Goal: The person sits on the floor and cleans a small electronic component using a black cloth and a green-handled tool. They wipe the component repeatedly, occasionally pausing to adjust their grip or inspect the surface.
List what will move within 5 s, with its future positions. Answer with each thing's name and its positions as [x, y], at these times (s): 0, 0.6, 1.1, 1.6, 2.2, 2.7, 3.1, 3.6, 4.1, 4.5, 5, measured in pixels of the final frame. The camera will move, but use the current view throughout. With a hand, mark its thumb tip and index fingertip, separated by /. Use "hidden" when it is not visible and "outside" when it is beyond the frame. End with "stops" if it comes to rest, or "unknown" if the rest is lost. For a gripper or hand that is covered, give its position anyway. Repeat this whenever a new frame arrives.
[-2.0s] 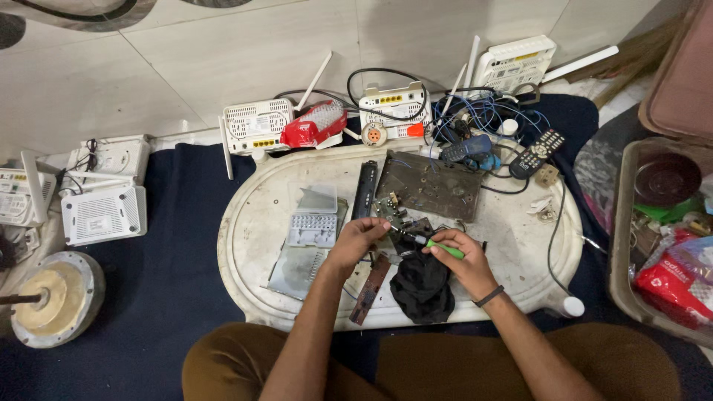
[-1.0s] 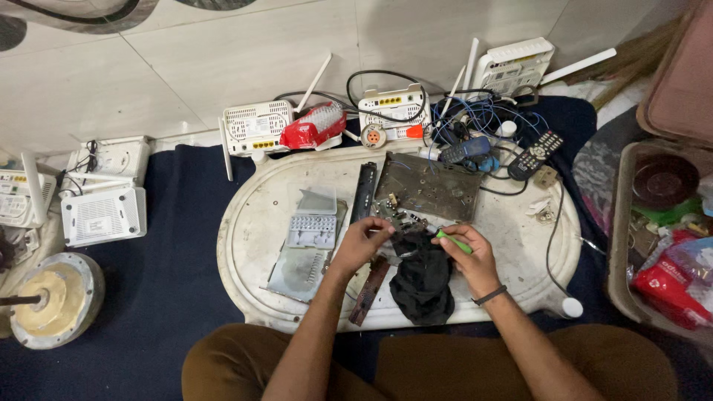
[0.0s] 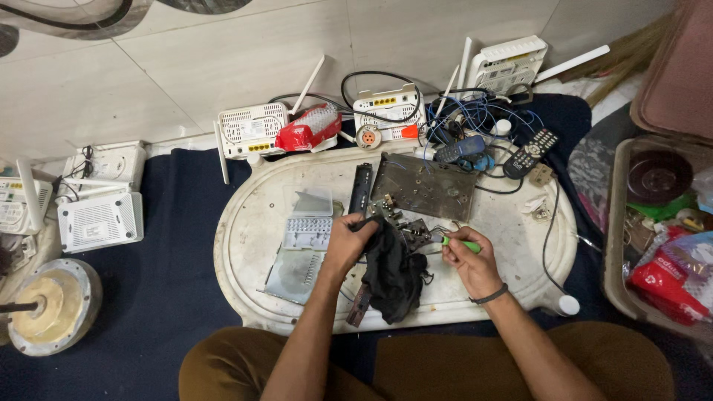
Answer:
green-handled screwdriver: [453, 242] [439, 252] [458, 234] [446, 241] [445, 241] [437, 244] [446, 243] [430, 256] [440, 255] hidden hidden
black cloth: [392, 271] [393, 273] [404, 259] [399, 253] [399, 256] [400, 265] [402, 262] [410, 267] [407, 269] [415, 259] [419, 254]
small circuit board with wires: [399, 221] [399, 221] [390, 209] [387, 205] [378, 215] [380, 211] [380, 211] [380, 211] [380, 211] [386, 212] [386, 216]
left hand: [375, 225]/[367, 239] [389, 229]/[377, 219] [380, 218]/[385, 222] [364, 212]/[373, 209] [360, 215]/[377, 215] [397, 238]/[398, 227] [405, 238]/[404, 234] [409, 233]/[406, 227] [399, 230]/[413, 238] [390, 220]/[396, 223] [384, 231]/[377, 221]
right hand: [454, 243]/[451, 241] [436, 255]/[433, 251] [451, 233]/[453, 231] [445, 242]/[444, 239] [443, 241]/[442, 240] [434, 243]/[432, 242] [444, 240]/[443, 239] [435, 246]/[436, 225] [417, 249]/[421, 239] [430, 242]/[433, 230] [442, 236]/[439, 224]

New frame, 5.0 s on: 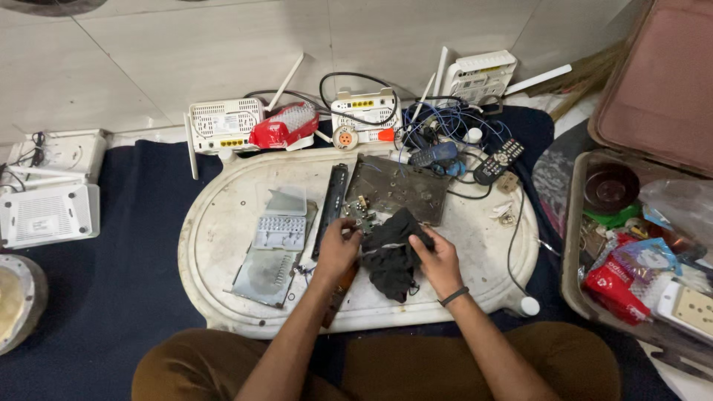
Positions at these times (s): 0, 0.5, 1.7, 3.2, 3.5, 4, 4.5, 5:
black cloth: [392, 254] [404, 256] [385, 267] stops
small circuit board with wires: [361, 216] [362, 218] [363, 220] [383, 218] stops
left hand: [359, 230]/[351, 221] [358, 234]/[344, 221] [351, 224]/[339, 210] [370, 228]/[377, 220] stops
right hand: [414, 237]/[412, 226] [423, 235]/[422, 224] [395, 251]/[398, 240] [404, 252]/[402, 232] stops

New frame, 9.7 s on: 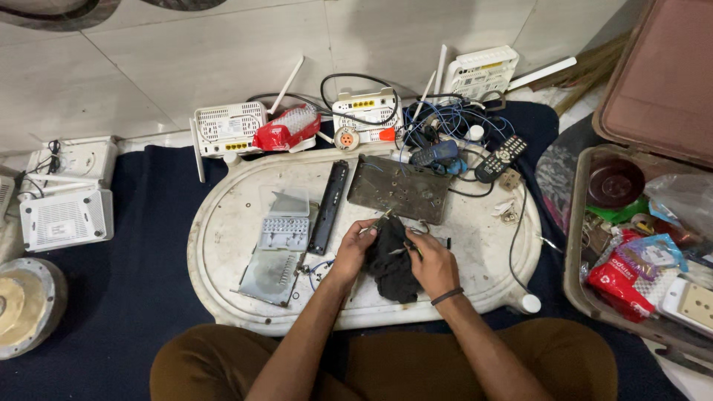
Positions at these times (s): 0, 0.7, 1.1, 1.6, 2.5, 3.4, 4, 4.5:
left hand: [373, 230]/[379, 224] [370, 230]/[378, 223] [370, 229]/[377, 223] [370, 230]/[377, 222] [371, 229]/[374, 219] [377, 243]/[376, 226] [373, 246]/[373, 217] [385, 234]/[382, 218]
right hand: [411, 250]/[407, 230] [406, 251]/[404, 232] [406, 247]/[405, 231] [399, 258]/[394, 239] [406, 248]/[405, 227] [406, 252]/[404, 225] stops

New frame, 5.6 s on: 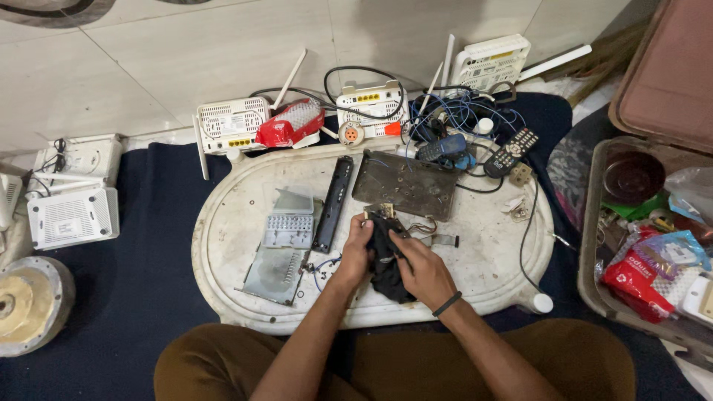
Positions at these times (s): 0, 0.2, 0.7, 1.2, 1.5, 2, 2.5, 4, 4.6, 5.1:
green-handled screwdriver: hidden hidden hidden hidden hidden hidden hidden [428, 251] [414, 254] hidden
black cloth: [387, 260] [387, 256] [390, 257] [390, 258] [391, 258] [391, 257] [390, 258] [396, 247] [392, 248] [391, 252]
left hand: [369, 222]/[375, 216] [366, 219]/[371, 212] [367, 219]/[375, 205] [372, 224]/[377, 204] [379, 237]/[380, 205] [379, 230]/[364, 199] [379, 225]/[377, 212] [365, 227]/[357, 194] [378, 239]/[373, 207] [382, 242]/[378, 209]
right hand: [401, 259]/[392, 230] [406, 255]/[399, 224] [414, 256]/[394, 228] [414, 257]/[394, 228] [413, 256]/[394, 228] [412, 254]/[397, 227] [412, 256]/[396, 229] [412, 242]/[416, 222] [406, 252]/[402, 227] [400, 256]/[393, 230]

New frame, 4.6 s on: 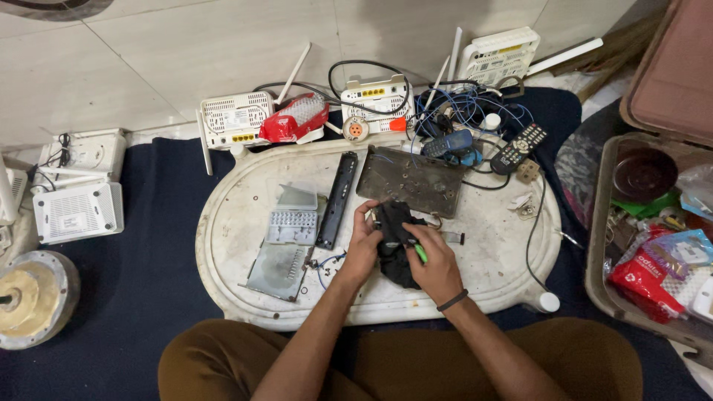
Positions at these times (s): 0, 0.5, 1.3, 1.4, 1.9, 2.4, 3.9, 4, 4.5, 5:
small circuit board with wires: [377, 217] [380, 216] [383, 205] [386, 208] stops
right hand: [411, 248]/[407, 223] [405, 252]/[398, 226] [403, 252]/[396, 226] [404, 251]/[398, 225] [403, 251]/[396, 227] stops

